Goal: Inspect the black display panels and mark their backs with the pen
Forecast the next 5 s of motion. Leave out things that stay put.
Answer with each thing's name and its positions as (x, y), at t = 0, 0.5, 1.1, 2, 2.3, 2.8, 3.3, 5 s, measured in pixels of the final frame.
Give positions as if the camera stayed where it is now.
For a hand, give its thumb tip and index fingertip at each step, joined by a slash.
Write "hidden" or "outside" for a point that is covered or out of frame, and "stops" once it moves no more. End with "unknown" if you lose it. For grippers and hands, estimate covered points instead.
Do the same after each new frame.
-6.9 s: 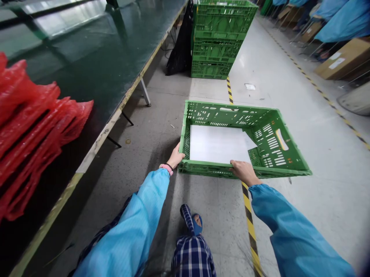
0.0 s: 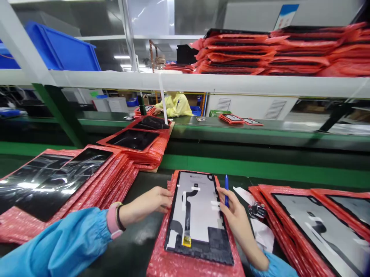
black display panel with silver back: (198, 214) (206, 210) (202, 178) (197, 181) (200, 184) (196, 179) (197, 181) (216, 180)
blue pen: (227, 191) (229, 198) (270, 202) (271, 223) (282, 213) (271, 199) (282, 200) hidden
left hand: (177, 205)/(179, 206) (197, 197)/(198, 184) (187, 159)/(179, 135) (185, 155)/(174, 133) (186, 155)/(176, 133) (186, 156)/(175, 132) (185, 156)/(175, 133) (204, 188)/(228, 185)
right hand: (219, 202)/(217, 190) (226, 199)/(221, 190) (257, 186)/(249, 188) (226, 190)/(241, 212) (267, 191)/(258, 205) (231, 177)/(228, 174) (234, 178)/(228, 180) unknown

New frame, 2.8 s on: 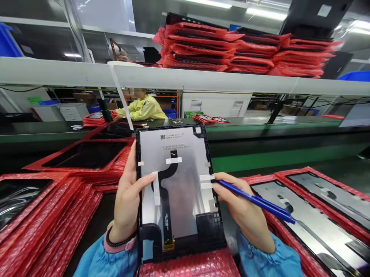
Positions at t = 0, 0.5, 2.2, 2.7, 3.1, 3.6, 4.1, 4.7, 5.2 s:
black display panel with silver back: (176, 189) (177, 190) (195, 187) (203, 181) (196, 181) (169, 165) (170, 164) (164, 182) (159, 183)
blue pen: (254, 200) (265, 200) hidden hidden (260, 219) (238, 232) (245, 238) (261, 248) (264, 248)
clear protective film: hidden hidden (195, 184) (188, 166) (179, 160) (152, 154) (151, 150) (149, 156) (148, 156)
left hand: (156, 168)/(139, 138) (156, 169)/(139, 139) (183, 204)/(210, 197) (167, 191)/(172, 191) (146, 165)/(148, 166) (122, 170)/(125, 170) (120, 169)/(123, 168) (117, 168)/(116, 173) (114, 167)/(113, 176)
right hand: (212, 183)/(208, 179) (215, 184)/(209, 186) unknown

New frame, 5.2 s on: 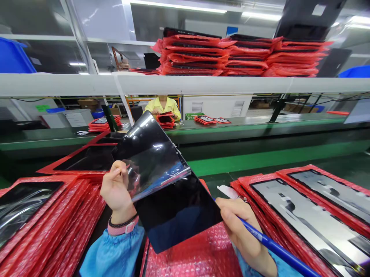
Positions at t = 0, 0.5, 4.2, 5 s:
black display panel with silver back: (162, 183) (172, 188) (196, 223) (198, 236)
blue pen: (257, 237) (259, 237) (274, 187) (286, 192)
clear protective film: (150, 158) (172, 192) (219, 242) (251, 257)
left hand: (120, 169)/(119, 176) (124, 193)/(134, 196) (131, 198)/(157, 157) (154, 197)/(155, 156)

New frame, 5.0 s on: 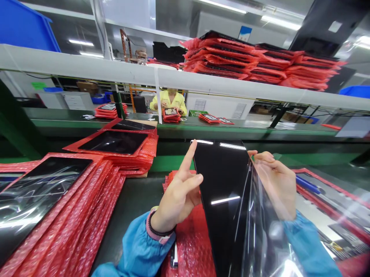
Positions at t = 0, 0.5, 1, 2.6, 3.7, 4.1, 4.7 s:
black display panel with silver back: (231, 208) (237, 210) (233, 212) (245, 213) (244, 212) (229, 204) (134, 174)
blue pen: (301, 181) (301, 181) (302, 181) (297, 194) (309, 200) (286, 171) (176, 122)
clear protective film: (277, 219) (284, 214) (282, 221) (250, 211) (244, 212) (229, 204) (134, 177)
left hand: (204, 175)/(192, 145) (222, 214)/(198, 145) (195, 181)/(195, 143) unknown

